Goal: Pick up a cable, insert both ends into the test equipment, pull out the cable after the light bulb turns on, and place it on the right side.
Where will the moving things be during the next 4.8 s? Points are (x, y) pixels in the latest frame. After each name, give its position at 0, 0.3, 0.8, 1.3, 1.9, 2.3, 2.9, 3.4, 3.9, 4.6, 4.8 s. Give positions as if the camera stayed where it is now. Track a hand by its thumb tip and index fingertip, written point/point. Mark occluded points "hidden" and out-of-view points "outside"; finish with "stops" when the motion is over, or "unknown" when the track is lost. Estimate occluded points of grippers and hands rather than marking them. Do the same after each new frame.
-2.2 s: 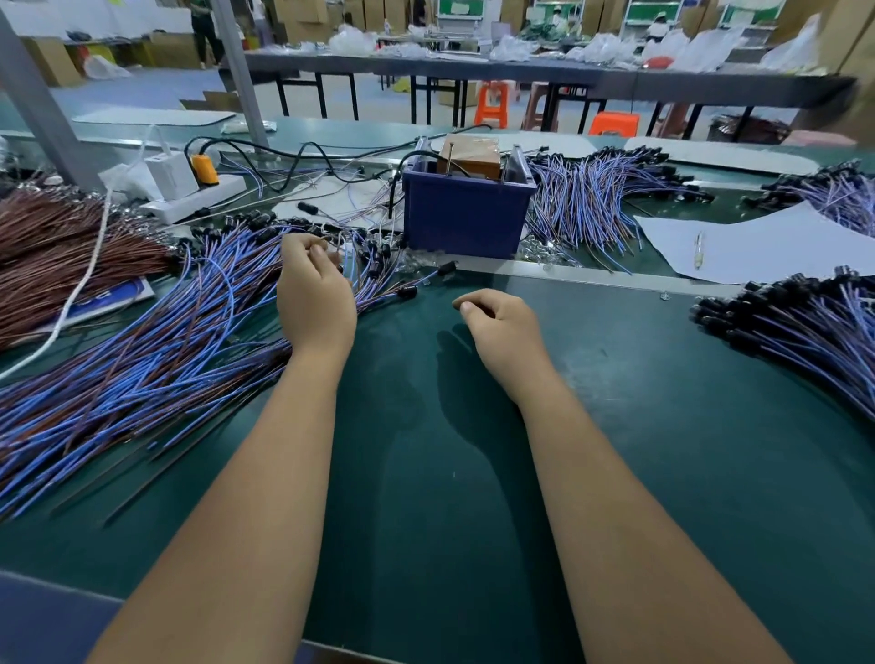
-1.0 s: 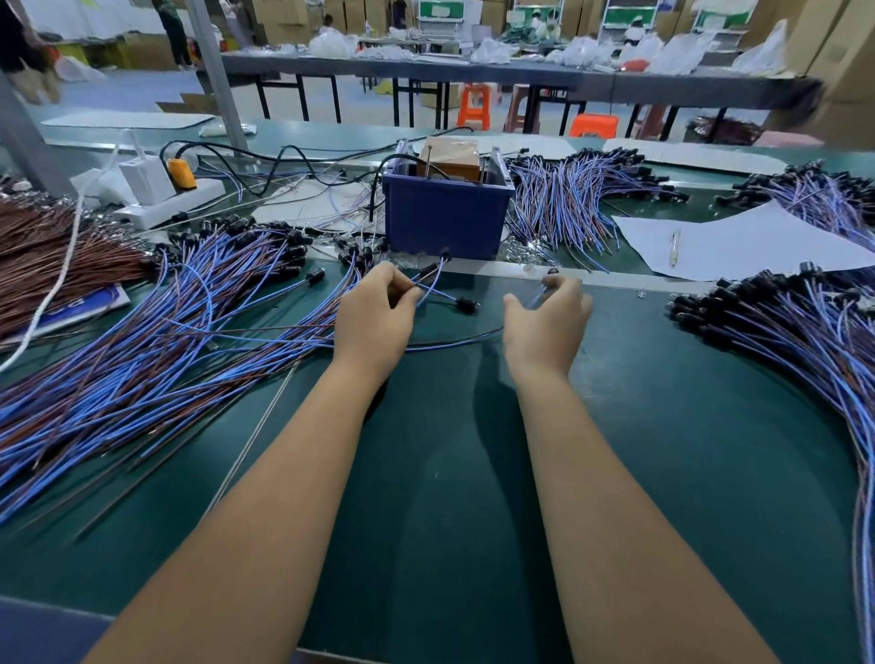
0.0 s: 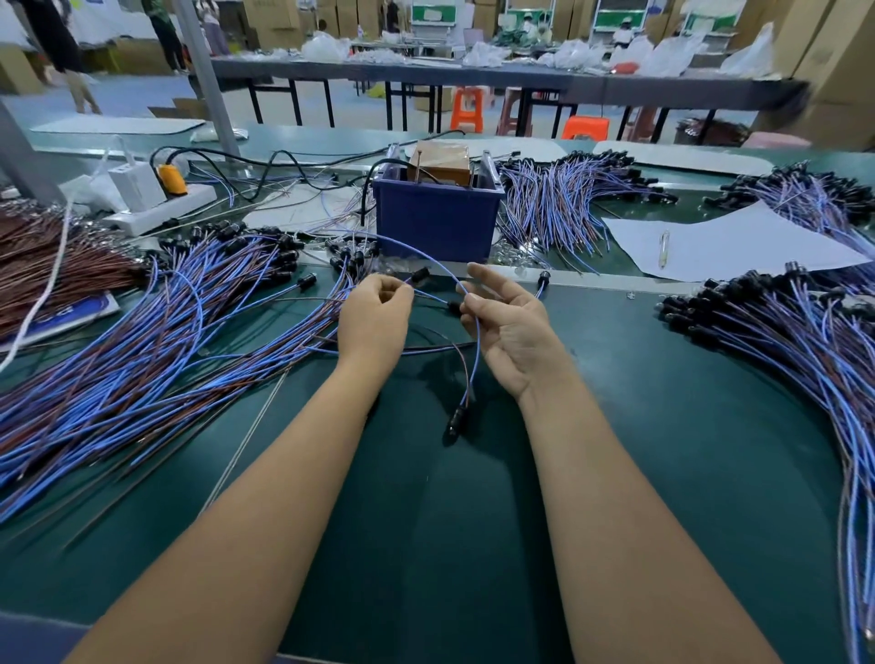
blue and brown cable with bulb: (468, 298) (494, 289) (491, 294) (476, 301) (459, 294) (511, 306) (509, 302) (510, 300) (510, 302) (442, 307) (433, 294)
left hand: (404, 289)/(411, 291) (445, 309)/(416, 293) (419, 326)/(417, 305) (475, 324)/(453, 305) (450, 294)/(452, 285) (404, 272)/(424, 274) (383, 283)/(395, 275) (378, 283)/(391, 275) (379, 284)/(391, 277) (436, 276)/(452, 282) (411, 268)/(425, 271)
right hand: (462, 303)/(464, 272) (491, 300)/(476, 280) (489, 293)/(474, 286) (474, 288)/(460, 308) (460, 295)/(448, 296) (519, 286)/(506, 291) (510, 288)/(499, 292) (514, 289)/(502, 295) (514, 289)/(502, 295) (443, 302)/(433, 289) (442, 308)/(431, 279)

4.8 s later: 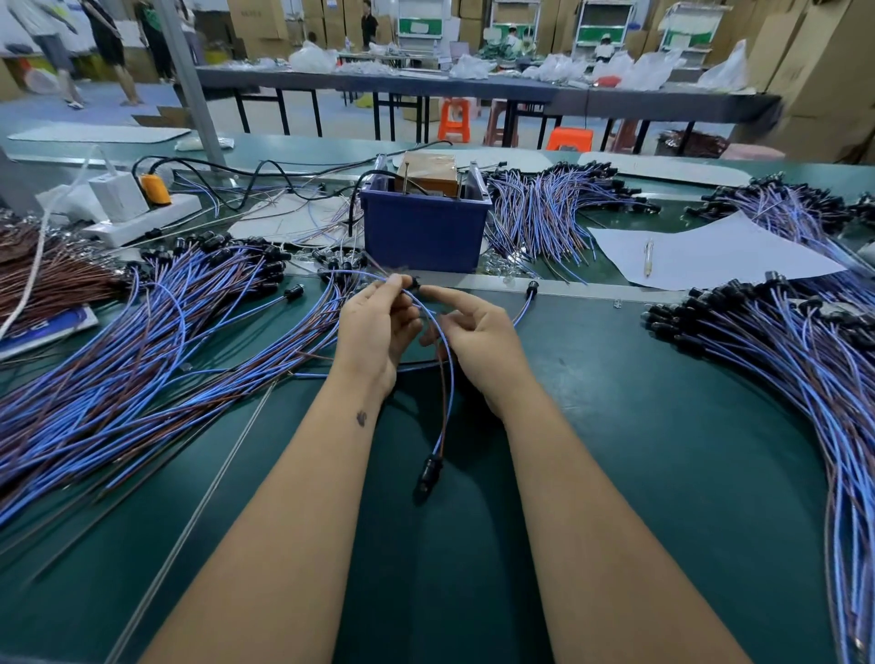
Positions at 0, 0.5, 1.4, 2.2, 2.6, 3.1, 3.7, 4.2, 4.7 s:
blue and brown cable with bulb: (421, 305) (424, 292) (767, 428) hidden hidden hidden hidden hidden hidden
blue and brown cable with bulb: (417, 366) (417, 366) (417, 366) (417, 366) (484, 336) (476, 362) (481, 372) (427, 370) (409, 344)
left hand: (399, 279)/(413, 282) (389, 288)/(389, 289) (739, 432)/(787, 407) (442, 303)/(452, 293) (435, 291)/(459, 302) (424, 297)/(437, 298) (477, 305)/(503, 319) (400, 291)/(416, 285) (398, 282)/(413, 281)
right hand: (431, 319)/(419, 290) (487, 277)/(463, 275) (739, 303)/(724, 326) (494, 341)/(478, 321) (485, 329)/(487, 331) (459, 363)/(460, 366) (504, 302)/(499, 313) (510, 295)/(496, 296) (499, 285)/(480, 281)

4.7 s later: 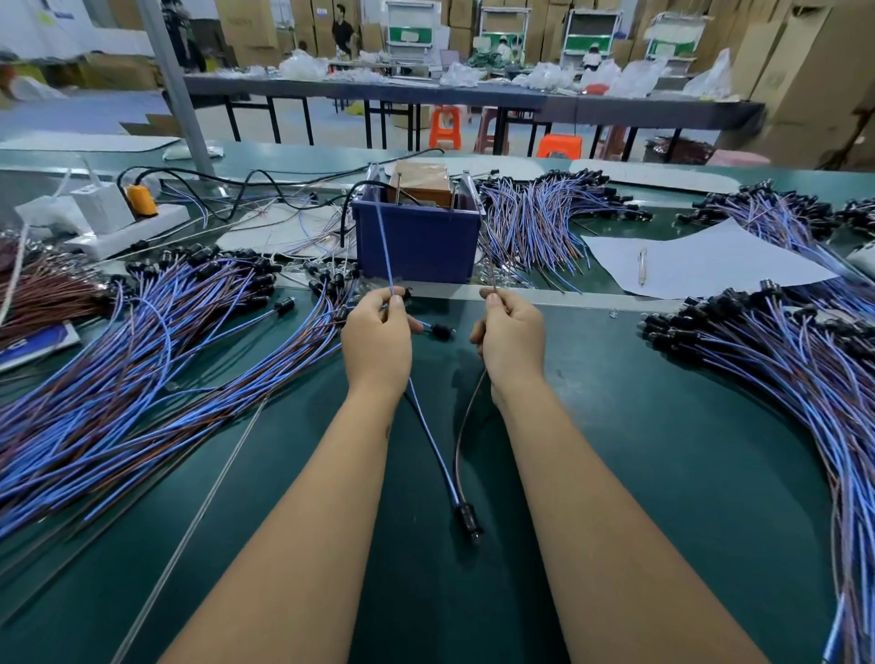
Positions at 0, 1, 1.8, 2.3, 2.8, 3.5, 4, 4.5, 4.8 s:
blue and brown cable with bulb: (405, 370) (397, 358) (396, 360) (396, 358) (396, 359) (382, 357) (382, 358) (411, 367) (409, 370)
left hand: (392, 296)/(407, 294) (388, 288)/(396, 280) (390, 288)/(400, 279) (391, 288)/(403, 280) (388, 288)/(397, 280) (376, 286)/(383, 277) (376, 284)/(383, 274) (415, 296)/(427, 308) (378, 293)/(392, 294)
right hand: (494, 297)/(475, 293) (483, 287)/(475, 281) (481, 287)/(468, 281) (482, 286)/(472, 278) (478, 288)/(468, 281) (479, 300)/(464, 285) (477, 298)/(465, 283) (437, 321)/(416, 304) (440, 352)/(416, 304)

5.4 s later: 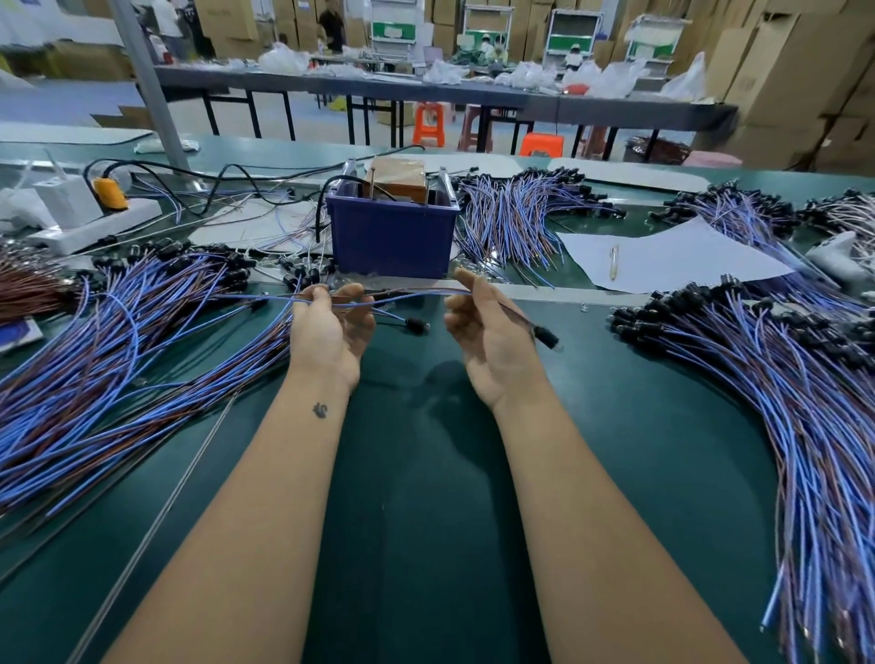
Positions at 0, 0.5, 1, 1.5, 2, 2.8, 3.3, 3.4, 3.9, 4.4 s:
blue and brown cable with bulb: (410, 292) (479, 344) (787, 430) (774, 439) hidden hidden hidden hidden hidden hidden
blue and brown cable with bulb: hidden hidden (329, 311) (329, 311) (325, 321) (360, 328) (391, 304) (390, 300) (398, 310) (463, 354)
left hand: (317, 291)/(335, 284) (431, 330)/(441, 328) (759, 463)/(782, 436) (556, 367)/(588, 366) (374, 321)/(387, 334) (344, 287)/(344, 283) (369, 292)/(382, 285) (374, 293)/(389, 286) (385, 276)/(404, 279) (483, 344)/(483, 378)
right hand: (473, 281)/(456, 274) (534, 301)/(521, 299) (779, 309)/(761, 336) (630, 307)/(617, 291) (412, 338)/(407, 331) (393, 349)/(399, 345) (450, 308)/(464, 307) (455, 309)/(470, 307) (441, 301)/(417, 316) (454, 296)/(418, 311)

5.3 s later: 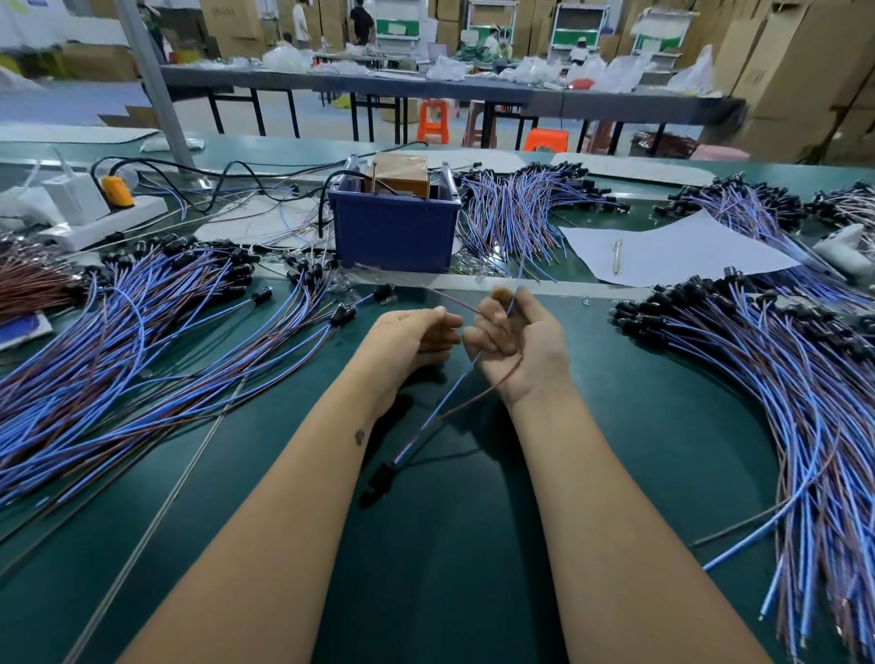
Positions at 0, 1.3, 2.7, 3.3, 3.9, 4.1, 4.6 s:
blue and brown cable with bulb: (485, 349) (479, 351) (446, 337) (469, 326) (468, 318) (466, 316) (456, 314)
left hand: (440, 312)/(464, 324) (374, 308)/(394, 297) (375, 293)/(390, 292) (366, 296)/(374, 288) (347, 291)/(355, 286) (343, 293)/(358, 289) (322, 295)/(338, 293)
right hand: (509, 285)/(497, 296) (467, 293)/(447, 309) (451, 288)/(427, 294) (480, 295)/(465, 286) (481, 286)/(469, 280) (479, 288)/(469, 279) (464, 287)/(454, 275)

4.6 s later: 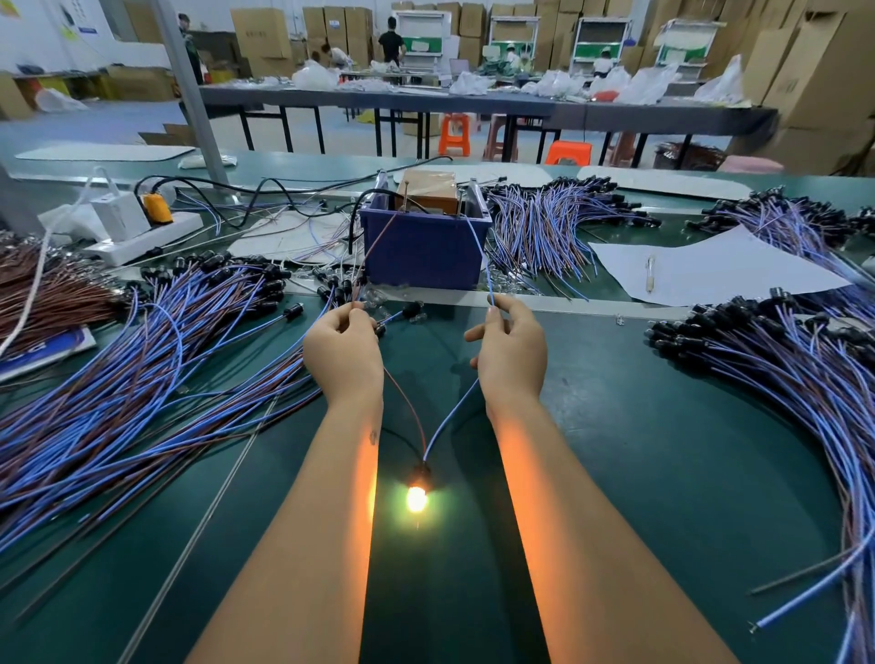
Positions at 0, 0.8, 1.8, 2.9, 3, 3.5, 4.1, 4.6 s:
blue and brown cable with bulb: (489, 335) (488, 340) (489, 340) (423, 301) (426, 300) (522, 337) (850, 454) outside
left hand: (354, 313)/(369, 311) (378, 314)/(392, 308) (385, 311)/(401, 317) (375, 299)/(372, 304) (369, 300)/(367, 304) (459, 348)/(470, 340) (726, 465)/(794, 430) (734, 463)/(789, 458)
right hand: (495, 307)/(486, 294) (491, 307)/(479, 294) (491, 302)/(480, 288) (473, 294)/(451, 286) (489, 297)/(469, 291) (554, 318)/(534, 321) (835, 348)/(826, 370) (805, 367)/(811, 337)

